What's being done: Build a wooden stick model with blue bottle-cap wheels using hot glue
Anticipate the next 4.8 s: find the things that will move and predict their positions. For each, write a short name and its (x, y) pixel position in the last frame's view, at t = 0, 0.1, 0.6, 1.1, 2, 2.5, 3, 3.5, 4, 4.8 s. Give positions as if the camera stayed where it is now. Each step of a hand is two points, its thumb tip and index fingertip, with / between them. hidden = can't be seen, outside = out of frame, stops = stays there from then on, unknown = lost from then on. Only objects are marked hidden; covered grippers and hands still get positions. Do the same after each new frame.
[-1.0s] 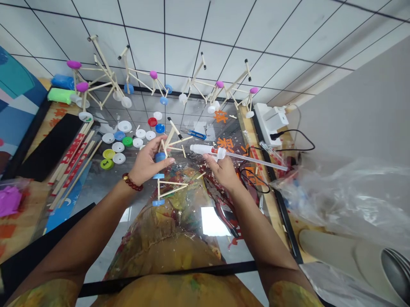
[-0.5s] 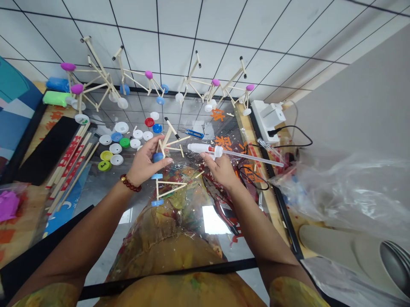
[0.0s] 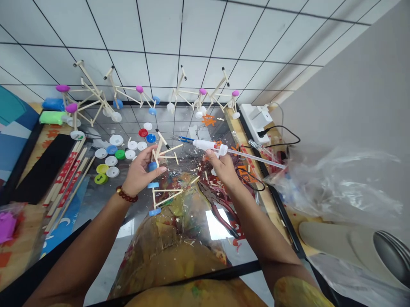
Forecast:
white hot glue gun: (212, 147) (219, 143) (232, 141) stops
left hand: (166, 169)/(159, 146) (166, 169)/(159, 146) (166, 169)/(159, 146) (166, 169)/(159, 146) (166, 169)/(160, 146) (167, 169)/(160, 148) (166, 169)/(160, 147) (166, 170)/(160, 148) (167, 171)/(159, 145) (147, 162)/(147, 139)
right hand: (208, 150)/(205, 160) (213, 147)/(209, 150) (221, 145)/(222, 142) (234, 177)/(240, 181) (180, 166)/(176, 140) (179, 164)/(177, 143) (179, 165)/(176, 143) (179, 165)/(175, 152) (179, 166)/(175, 146) (191, 170)/(187, 153)

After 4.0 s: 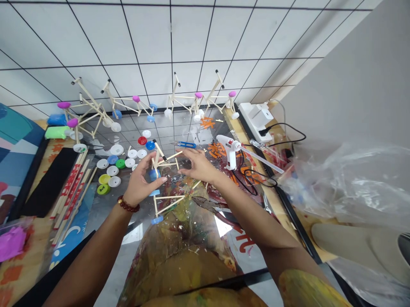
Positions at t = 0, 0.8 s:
left hand: (166, 179)/(157, 153) (145, 172)/(144, 148)
right hand: (179, 172)/(174, 152) (191, 176)/(186, 158)

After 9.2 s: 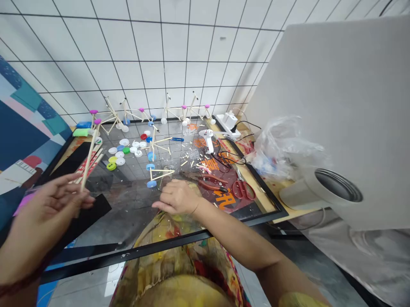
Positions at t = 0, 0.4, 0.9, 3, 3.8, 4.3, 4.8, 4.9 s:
red-handled snips: (203, 181) (203, 181) (205, 185) (208, 188) (183, 201) (199, 191) (194, 188) (193, 189)
long wooden stick: (87, 167) (162, 218) (167, 202) (198, 176) (153, 204) (173, 193) (165, 172) (165, 173)
left hand: (88, 191)/(85, 176) (171, 213)/(175, 217) (176, 190)/(178, 189) (107, 238)/(109, 223) (139, 209)/(144, 204) (168, 197)/(174, 199) (166, 179)/(171, 178) (167, 180)/(171, 177)
right hand: (153, 206)/(165, 202) (171, 198)/(174, 194) (209, 189)/(212, 186) (204, 199)/(202, 199) (201, 212)/(189, 206) (203, 203)/(195, 197) (194, 201)/(190, 194) (193, 202)/(189, 194)

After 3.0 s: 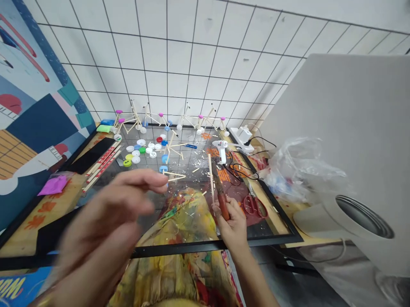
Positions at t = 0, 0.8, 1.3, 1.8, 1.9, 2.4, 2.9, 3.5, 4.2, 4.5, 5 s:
red-handled snips: (221, 197) (194, 206) (212, 198) (207, 195) (206, 196) (201, 200) (204, 200) (202, 200) (198, 204) (201, 206) (201, 210)
long wooden stick: (211, 183) (168, 203) (186, 197) (181, 175) (181, 175) (177, 178) (177, 179) (175, 182) (175, 189) (175, 190) (176, 193)
left hand: (136, 225)/(140, 211) (155, 206)/(159, 203) (181, 200)/(185, 203) (182, 181)/(185, 181) (183, 182)/(185, 180) (179, 183)/(182, 183) (180, 185)/(182, 182) (179, 187)/(183, 182) (179, 193)/(182, 192) (180, 190)/(181, 196) (181, 190)/(181, 200)
right hand: (216, 207)/(213, 207) (211, 221)/(199, 213) (214, 211)/(207, 204) (206, 208)/(202, 200) (205, 209)/(200, 200) (202, 212)/(196, 202) (203, 211)/(198, 199) (204, 216)/(197, 206) (203, 222)/(196, 207) (207, 220)/(198, 207) (206, 228)/(200, 211)

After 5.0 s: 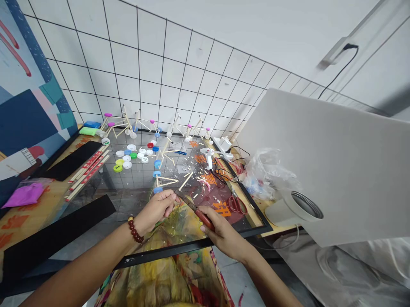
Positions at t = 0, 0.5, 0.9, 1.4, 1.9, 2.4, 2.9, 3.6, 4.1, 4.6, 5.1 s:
red-handled snips: (197, 211) (198, 212) (200, 214) (200, 216) (199, 213) (200, 215) (198, 212) (197, 183) (196, 176) (196, 191) (197, 207)
long wooden stick: (175, 196) (177, 198) (178, 199) (178, 200) (177, 200) (178, 201) (179, 199) (182, 177) (176, 168) (118, 175) (115, 180)
left hand: (180, 193)/(179, 203) (181, 195)/(181, 206) (182, 197)/(182, 207) (183, 201)/(182, 208) (183, 198)/(182, 207) (184, 199)/(182, 208) (185, 198)/(182, 205) (183, 181)/(186, 185) (176, 172)/(179, 178) (129, 174)/(130, 172) (172, 182)/(184, 187)
right hand: (202, 227)/(195, 212) (200, 230)/(195, 205) (202, 230)/(195, 205) (202, 235)/(194, 209) (201, 233)/(195, 206) (200, 232)/(195, 207) (202, 227)/(198, 216) (205, 196)/(200, 188) (197, 189)/(196, 181) (198, 213)/(195, 204) (210, 222)/(196, 221)

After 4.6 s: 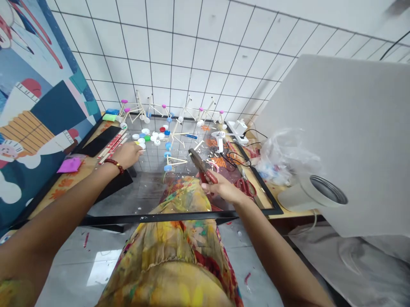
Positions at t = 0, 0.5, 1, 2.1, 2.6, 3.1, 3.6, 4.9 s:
red-handled snips: (202, 168) (201, 180) (210, 179) (208, 177) (212, 179) stops
short cut wooden stick piece: hidden hidden (170, 148) (183, 164) (186, 161) (179, 158) (180, 162) (194, 141)
left hand: (143, 152)/(144, 152) (179, 159)/(190, 163) (174, 148)/(175, 144) (185, 165)/(185, 167) (186, 166)/(186, 165) (186, 185)/(196, 188) (190, 191)/(196, 196) (187, 174)/(189, 164)
right hand: (202, 185)/(200, 179) (211, 191)/(200, 192) (214, 191)/(209, 186) (210, 178)/(213, 175) (185, 157)/(185, 162) (194, 155)/(190, 157) (191, 160)/(188, 160) (191, 147)/(193, 149)

